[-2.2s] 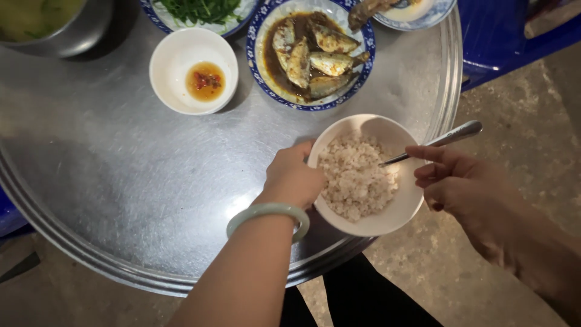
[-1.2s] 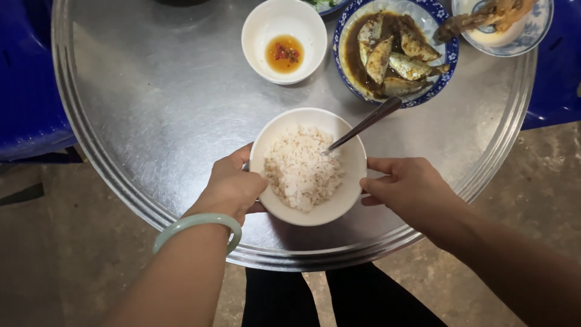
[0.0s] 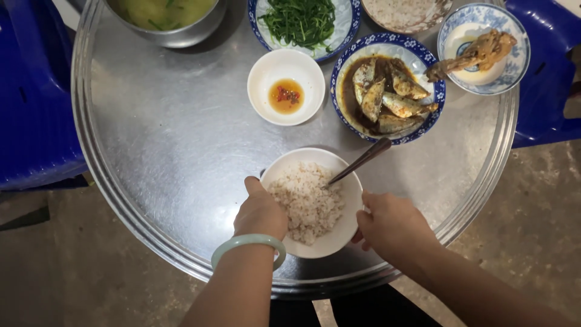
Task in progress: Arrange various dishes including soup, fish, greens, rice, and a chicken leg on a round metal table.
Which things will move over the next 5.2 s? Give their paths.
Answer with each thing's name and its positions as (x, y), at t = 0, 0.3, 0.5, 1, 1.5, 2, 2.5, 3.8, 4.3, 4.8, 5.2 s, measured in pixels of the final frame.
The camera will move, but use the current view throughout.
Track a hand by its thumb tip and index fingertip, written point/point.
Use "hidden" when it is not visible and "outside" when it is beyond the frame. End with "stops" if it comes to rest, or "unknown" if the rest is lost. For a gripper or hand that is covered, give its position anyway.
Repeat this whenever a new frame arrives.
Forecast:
white bowl of rice with spoon: (310, 203) (309, 205) (308, 205) (305, 200) (299, 192) (290, 187) (290, 184) (288, 170) stops
metal bowl of soup with ladle: (165, 13) (165, 13) (165, 13) (165, 13) (165, 13) (165, 13) (165, 13) (165, 13) (165, 13) outside outside
left hand: (270, 208)/(253, 185) (269, 209)/(249, 189) (273, 214)/(248, 190) (274, 211)/(251, 195) (280, 217)/(251, 209) (279, 217)/(247, 216) (281, 215)/(251, 213) (214, 113)/(208, 113) (199, 36)/(203, 51) (171, 27)/(180, 31) (176, 34)/(193, 42)
right hand: (359, 213)/(359, 219) (360, 215)/(360, 221) (359, 214)/(360, 219) (356, 201)/(358, 200) (344, 175)/(334, 151) (324, 158)/(318, 139) (322, 157)/(318, 137) (310, 144)/(302, 110) (251, 103)/(268, 43) (262, 95)/(275, 45) (244, 74)/(278, 31)

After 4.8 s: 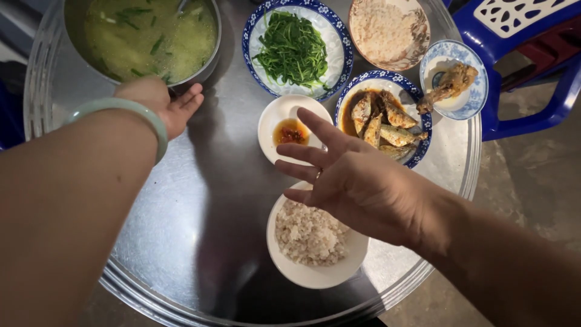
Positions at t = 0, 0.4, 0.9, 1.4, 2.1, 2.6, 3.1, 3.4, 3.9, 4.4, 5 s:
metal bowl of soup with ladle: (143, 35) (140, 34) (165, 47) (182, 67) (184, 78) stops
left hand: (159, 85)/(165, 84) (160, 87)/(178, 92) (190, 105)/(197, 98) (209, 123)/(177, 123) (241, 131)/(255, 134) (303, 138)/(309, 133) (386, 129)/(382, 128) (435, 122)/(429, 125) (454, 99)/(447, 99) (429, 118)/(424, 118) (441, 112)/(432, 107)
right hand: (321, 194)/(301, 117) (305, 180)/(304, 104) (320, 177)/(308, 107) (332, 186)/(317, 116) (375, 202)/(338, 125) (427, 238)/(395, 164) (523, 195)/(478, 157) (543, 160)/(503, 146) (553, 130)/(517, 117) (551, 110)/(503, 103) (539, 113)/(498, 100)

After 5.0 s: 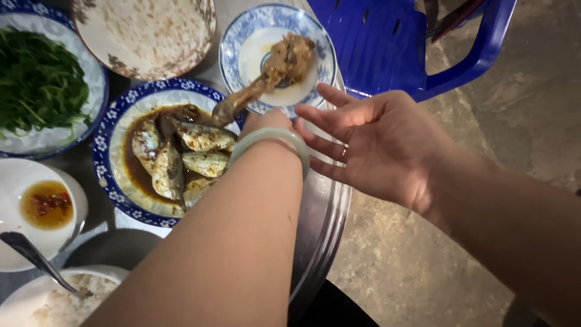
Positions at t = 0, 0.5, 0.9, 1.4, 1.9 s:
small blue-patterned plate with chicken leg: (278, 61) (294, 75) (227, 134) outside outside
left hand: (279, 113)/(277, 105) (277, 131)/(267, 117) (204, 187)/(197, 176) outside outside
right hand: (330, 123)/(321, 91) (328, 137)/(304, 80) (244, 150)/(263, 71) outside/(20, 158) outside

